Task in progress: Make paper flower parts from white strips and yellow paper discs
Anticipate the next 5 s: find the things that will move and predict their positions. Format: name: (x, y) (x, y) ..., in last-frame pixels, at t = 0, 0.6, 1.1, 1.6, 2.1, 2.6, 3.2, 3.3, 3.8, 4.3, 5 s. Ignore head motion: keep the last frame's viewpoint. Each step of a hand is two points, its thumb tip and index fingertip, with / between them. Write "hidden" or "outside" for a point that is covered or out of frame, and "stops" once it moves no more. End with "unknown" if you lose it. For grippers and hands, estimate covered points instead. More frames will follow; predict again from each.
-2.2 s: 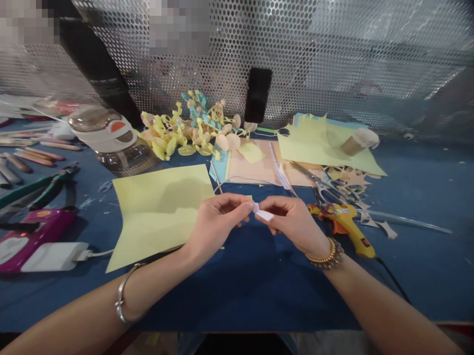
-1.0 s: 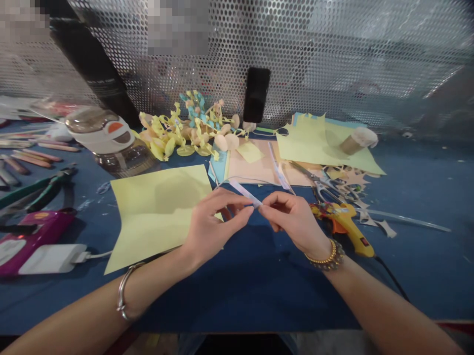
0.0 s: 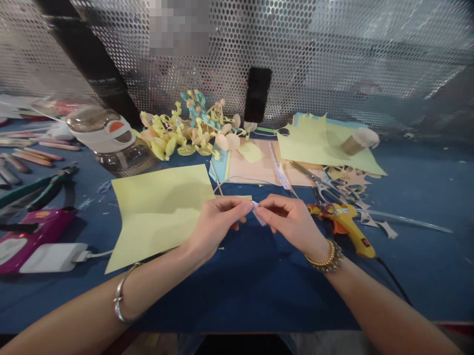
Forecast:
white paper strip: (258, 212) (260, 211) (261, 214) (256, 202) (251, 201) (251, 201) (249, 202) (250, 202) (253, 201) stops
right hand: (255, 210)/(257, 218) (261, 200)/(256, 209) (255, 210)/(252, 210) (255, 213)/(256, 211) (255, 210)/(258, 213) (258, 209)/(261, 212) (256, 207)/(257, 211) (256, 207)/(257, 210) (259, 204)/(261, 209) (257, 206)/(259, 212) (260, 201)/(256, 206)

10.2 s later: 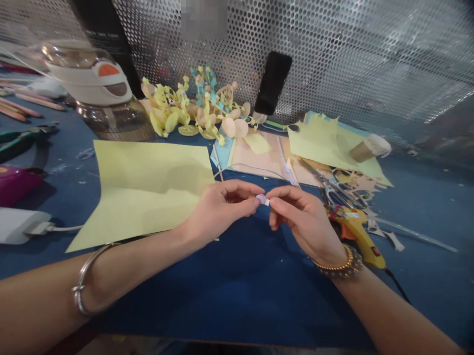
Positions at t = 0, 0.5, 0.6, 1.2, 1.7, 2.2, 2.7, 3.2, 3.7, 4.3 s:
left hand: (266, 200)/(264, 194) (265, 203)/(266, 197) (265, 204)/(266, 198) (264, 204)/(264, 198) (265, 202)/(263, 197) (266, 203)/(263, 198) (266, 204)/(264, 199) (265, 206)/(268, 196) (264, 207)/(269, 199) (261, 210)/(270, 199)

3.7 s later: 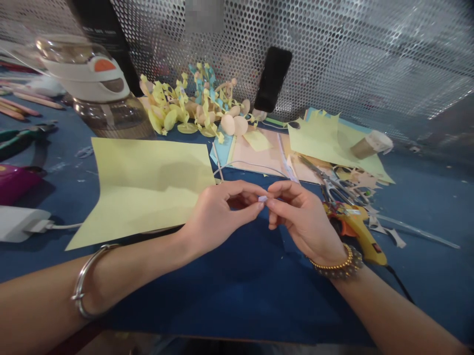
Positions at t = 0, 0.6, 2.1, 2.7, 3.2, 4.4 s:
right hand: (266, 199)/(270, 191) (266, 201)/(269, 191) (265, 200)/(269, 188) (266, 199)/(270, 187) (265, 197)/(267, 186) (268, 197)/(273, 182)

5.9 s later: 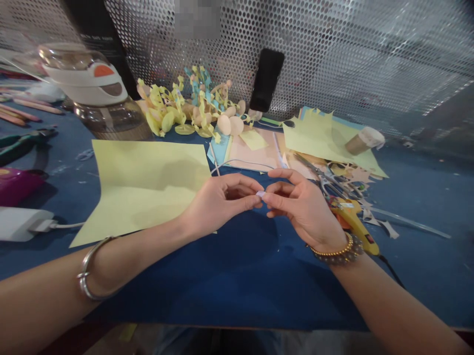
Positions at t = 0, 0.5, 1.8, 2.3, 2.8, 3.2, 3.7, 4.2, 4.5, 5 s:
white paper strip: (261, 195) (260, 193) (259, 192) (258, 193) (260, 189) (257, 189) (256, 190) (257, 187) stops
left hand: (264, 199)/(262, 193) (263, 198)/(261, 193) (260, 195)/(262, 192) (259, 193)/(259, 191) (258, 188)/(260, 186) (256, 187)/(257, 187) (257, 191)/(255, 188) (258, 192)/(258, 186) (260, 193)/(258, 177) (255, 186)/(256, 183)
right hand: (263, 197)/(268, 176) (263, 194)/(268, 176) (261, 193)/(268, 178) (261, 194)/(266, 178) (265, 188)/(270, 176) (265, 189)/(268, 176) (260, 192)/(265, 180) (263, 188)/(261, 182) (263, 189)/(261, 186) (263, 189)/(261, 188)

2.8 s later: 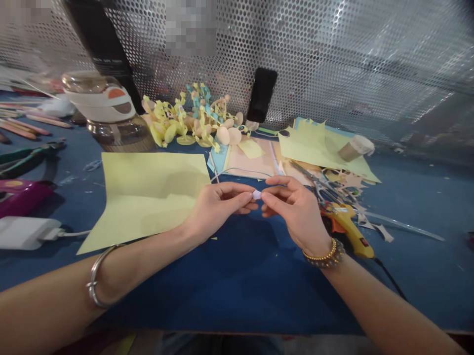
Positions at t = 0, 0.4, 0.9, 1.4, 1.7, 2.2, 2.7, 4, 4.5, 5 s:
right hand: (262, 195)/(266, 183) (261, 196)/(264, 183) (257, 199)/(262, 187) (259, 194)/(258, 189) (260, 195)/(258, 192) (259, 195)/(258, 194) (259, 196)/(259, 193) (264, 198)/(261, 202) (265, 199)/(261, 203) (265, 198)/(261, 198)

